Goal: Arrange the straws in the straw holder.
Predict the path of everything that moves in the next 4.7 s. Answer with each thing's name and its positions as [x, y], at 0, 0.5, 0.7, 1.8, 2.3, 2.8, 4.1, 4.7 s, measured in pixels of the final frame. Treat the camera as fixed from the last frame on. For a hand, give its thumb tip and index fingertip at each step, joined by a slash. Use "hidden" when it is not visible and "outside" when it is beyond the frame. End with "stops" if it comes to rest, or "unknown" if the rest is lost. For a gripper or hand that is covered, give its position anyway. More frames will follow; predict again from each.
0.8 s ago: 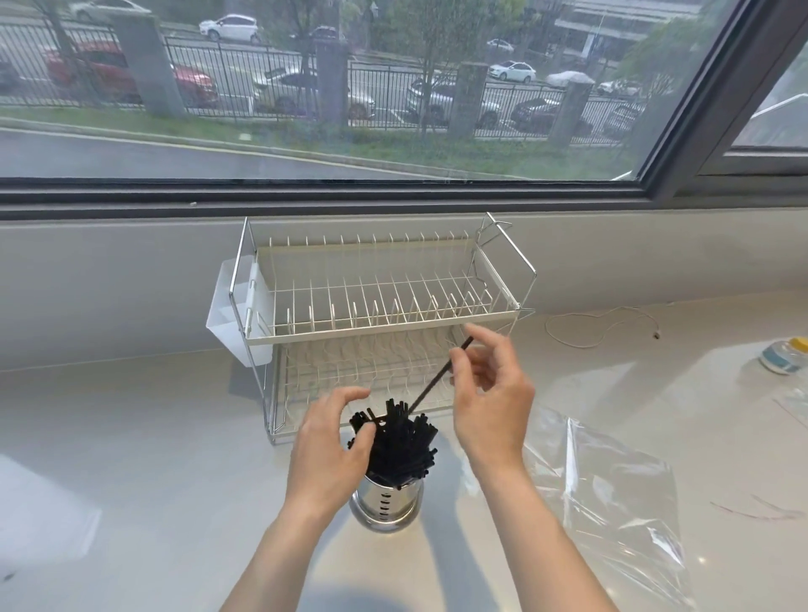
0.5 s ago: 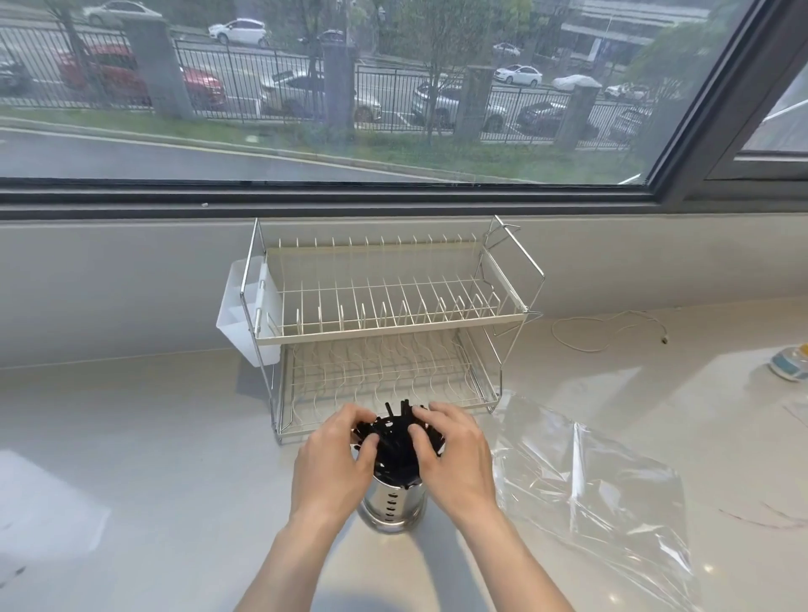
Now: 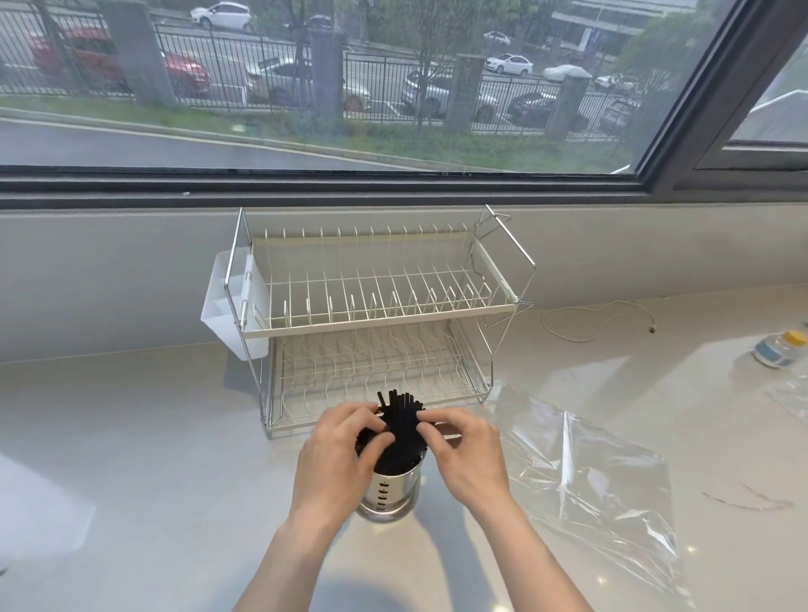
left hand: [388, 437]/[384, 432] [414, 469]/[393, 388] [408, 436]/[394, 404] [375, 409]/[373, 399] [367, 402]/[372, 398] [396, 401]/[413, 384] [388, 440]/[360, 379] [532, 415]/[535, 397]
right hand: [419, 428]/[412, 418] [414, 436]/[406, 402] [400, 416]/[397, 406] [416, 415]/[402, 396] [419, 412]/[409, 400] [406, 418]/[401, 404] [398, 413]/[392, 402] [543, 502]/[533, 511]

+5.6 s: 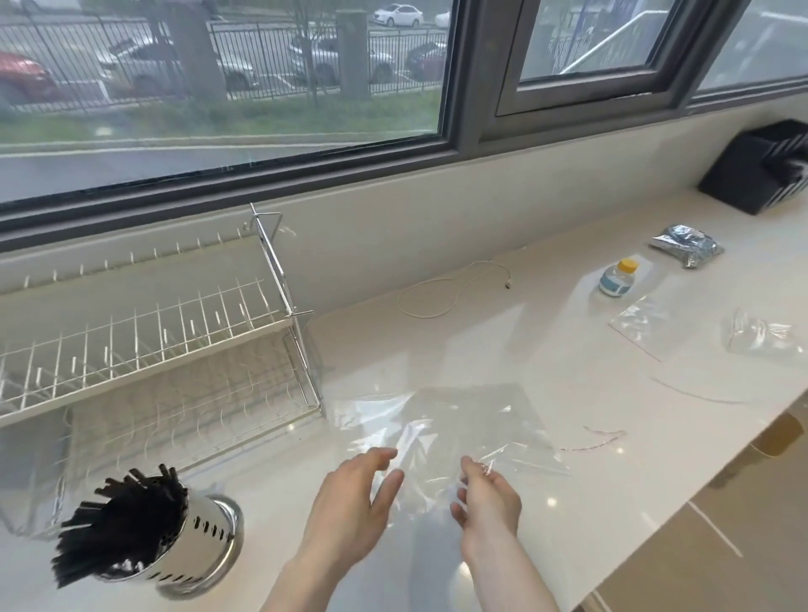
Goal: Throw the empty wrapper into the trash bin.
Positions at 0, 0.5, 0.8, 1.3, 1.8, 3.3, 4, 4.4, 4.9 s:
large clear plastic wrapper: [448, 442] [443, 225] outside hidden outside [517, 507] outside outside outside
left hand: [397, 469]/[397, 449] [151, 280]/[159, 263] outside unknown
right hand: [461, 463]/[464, 475] [392, 223]/[396, 243] outside unknown

